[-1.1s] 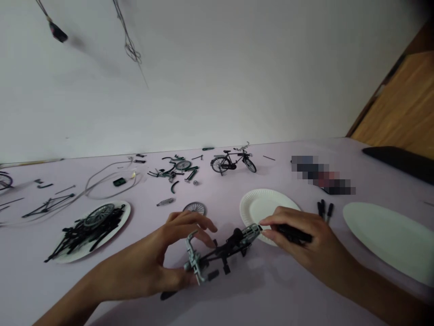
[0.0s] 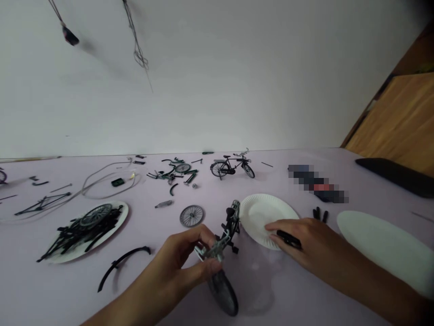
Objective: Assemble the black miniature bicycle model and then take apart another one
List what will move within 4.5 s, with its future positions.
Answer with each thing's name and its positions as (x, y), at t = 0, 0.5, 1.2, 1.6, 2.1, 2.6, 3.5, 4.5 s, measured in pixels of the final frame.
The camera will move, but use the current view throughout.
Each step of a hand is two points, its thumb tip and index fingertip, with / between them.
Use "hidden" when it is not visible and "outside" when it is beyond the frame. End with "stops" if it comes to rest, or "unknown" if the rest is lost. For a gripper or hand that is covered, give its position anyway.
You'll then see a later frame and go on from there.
black miniature bicycle: (224, 244) (244, 254) (239, 215) (234, 215) stops
small black pannier bag: (289, 239) (297, 290) (302, 206) (291, 211) (293, 272) (268, 278) (186, 211) (205, 220)
left hand: (219, 258)/(214, 251) (239, 284)/(234, 265) (227, 208)/(229, 205) (201, 216)/(203, 202) (210, 236)/(216, 229) (250, 300)/(281, 315) (188, 216)/(188, 201) (203, 225)/(209, 214)
right hand: (275, 233)/(264, 232) (265, 290)/(260, 287) (294, 211)/(284, 195) (275, 217)/(278, 204) (270, 285)/(267, 244) (266, 297)/(250, 263) (269, 224)/(269, 207) (262, 228)/(249, 213)

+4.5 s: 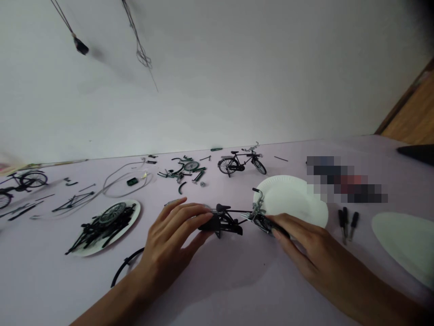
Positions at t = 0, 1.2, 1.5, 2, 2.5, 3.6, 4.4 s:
black miniature bicycle: (239, 219) (238, 221) (238, 221) (236, 218) (230, 195) (243, 171) (243, 171)
small black pannier bag: (210, 223) (212, 225) (209, 223) (209, 218) (206, 198) (228, 175) (228, 175)
empty white paper plate: (292, 202) (292, 202) (292, 202) (292, 202) (323, 242) (307, 237) (296, 235)
gray spoked miniature wheel: (197, 218) (197, 218) (197, 218) (197, 218) (197, 218) (197, 218) (192, 201)
left hand: (209, 228)/(213, 218) (210, 228)/(216, 219) (210, 234)/(208, 209) (216, 226)/(215, 209) (215, 204)/(212, 194) (228, 174)/(223, 159) (189, 201)/(195, 194)
right hand: (274, 233)/(260, 216) (275, 235)/(262, 223) (276, 235)/(261, 222) (285, 249)/(278, 213) (323, 280)/(300, 246) (297, 268)/(284, 240) (289, 251)/(276, 244)

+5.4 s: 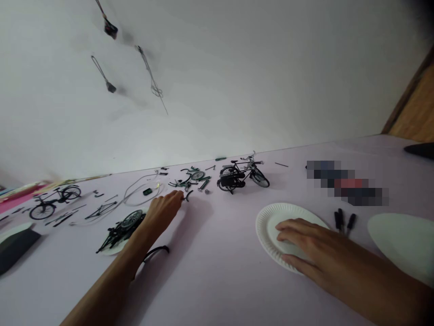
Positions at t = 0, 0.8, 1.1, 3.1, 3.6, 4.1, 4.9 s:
empty white paper plate: (293, 237) (284, 237) (269, 258) (315, 243) hidden hidden (384, 248)
paper plate of bicycle parts: (122, 232) (122, 232) (122, 232) (194, 272) (220, 283) (221, 285) (224, 280)
curved black fender: (151, 254) (145, 256) (165, 230) (188, 194) stops
silver spoked miniature wheel: (130, 220) (130, 220) (130, 220) (130, 220) (130, 220) (235, 254) (254, 230)
left hand: (177, 200)/(181, 202) (147, 260)/(151, 251) (166, 227)/(171, 229) (173, 288)/(181, 228) (200, 308)/(209, 230) (229, 276)/(243, 242) (218, 238)/(222, 227)
right hand: (287, 250)/(282, 253) (283, 256)/(273, 252) (271, 268)/(264, 269) (357, 282)/(339, 276) unknown

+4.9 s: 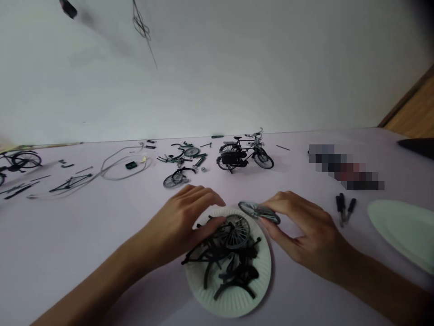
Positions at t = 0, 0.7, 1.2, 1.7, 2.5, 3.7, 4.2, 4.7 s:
silver spoked miniature wheel: (259, 212) (270, 216) (275, 211) (283, 212) hidden (270, 231) (256, 232) (254, 234)
black miniature fork piece: (195, 249) (195, 249) (200, 246) (199, 253) (182, 239) hidden hidden hidden
left hand: (224, 219)/(227, 208) (207, 247)/(211, 233) (208, 225)/(208, 225) (203, 235)/(205, 233) (190, 210)/(190, 211) (227, 207)/(230, 203) (245, 226)/(248, 229) (240, 218)/(240, 223)
right hand: (266, 220)/(259, 213) (262, 219)/(253, 201) (267, 212)/(261, 198) (277, 210)/(272, 205) (252, 276)/(249, 283) (261, 211)/(259, 192) (251, 234)/(243, 215) (249, 247)/(236, 207)

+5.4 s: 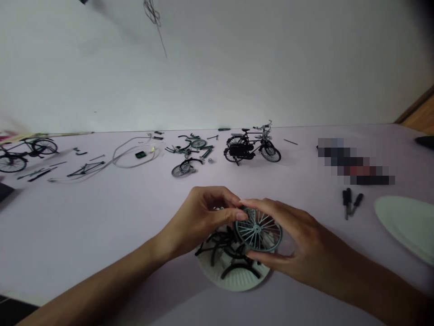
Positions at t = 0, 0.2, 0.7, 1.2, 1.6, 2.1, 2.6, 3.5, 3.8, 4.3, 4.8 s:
silver spoked miniature wheel: (258, 228) (259, 228) (259, 230) (261, 229) (263, 222) (258, 227) (253, 235) (256, 233) (259, 231) (260, 235) (260, 237)
left hand: (251, 213)/(244, 209) (253, 211)/(242, 199) (255, 214)/(242, 201) (253, 214)/(243, 206) (248, 211)/(243, 208) (249, 212)/(238, 215) (248, 211)/(233, 218) (254, 214)/(237, 222) (252, 214)/(239, 224) (252, 213)/(237, 226) (252, 217)/(237, 229)
right hand: (252, 249)/(240, 205) (253, 251)/(242, 205) (254, 255)/(242, 202) (253, 258)/(243, 203) (249, 253)/(246, 194) (253, 263)/(243, 202) (246, 277)/(241, 212) (251, 283)/(239, 209) (254, 250)/(244, 208) (258, 236)/(242, 207) (256, 234)/(241, 209)

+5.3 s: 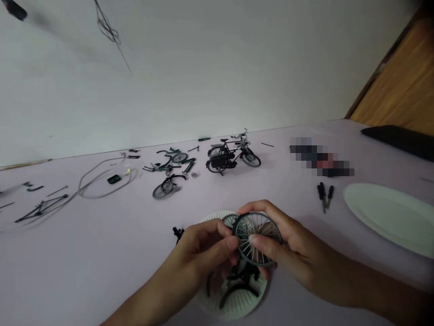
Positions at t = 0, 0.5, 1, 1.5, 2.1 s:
silver spoked miniature wheel: (256, 238) (247, 235) (250, 245) (245, 241) (246, 238)
left hand: (243, 233)/(234, 253) (233, 223)/(228, 243) (236, 241)/(231, 249) (239, 242)/(230, 250) (250, 259)/(232, 247)
right hand: (253, 235)/(240, 217) (246, 278)/(237, 210) (247, 291)/(239, 219) (244, 273)/(237, 214) (243, 265)/(241, 215)

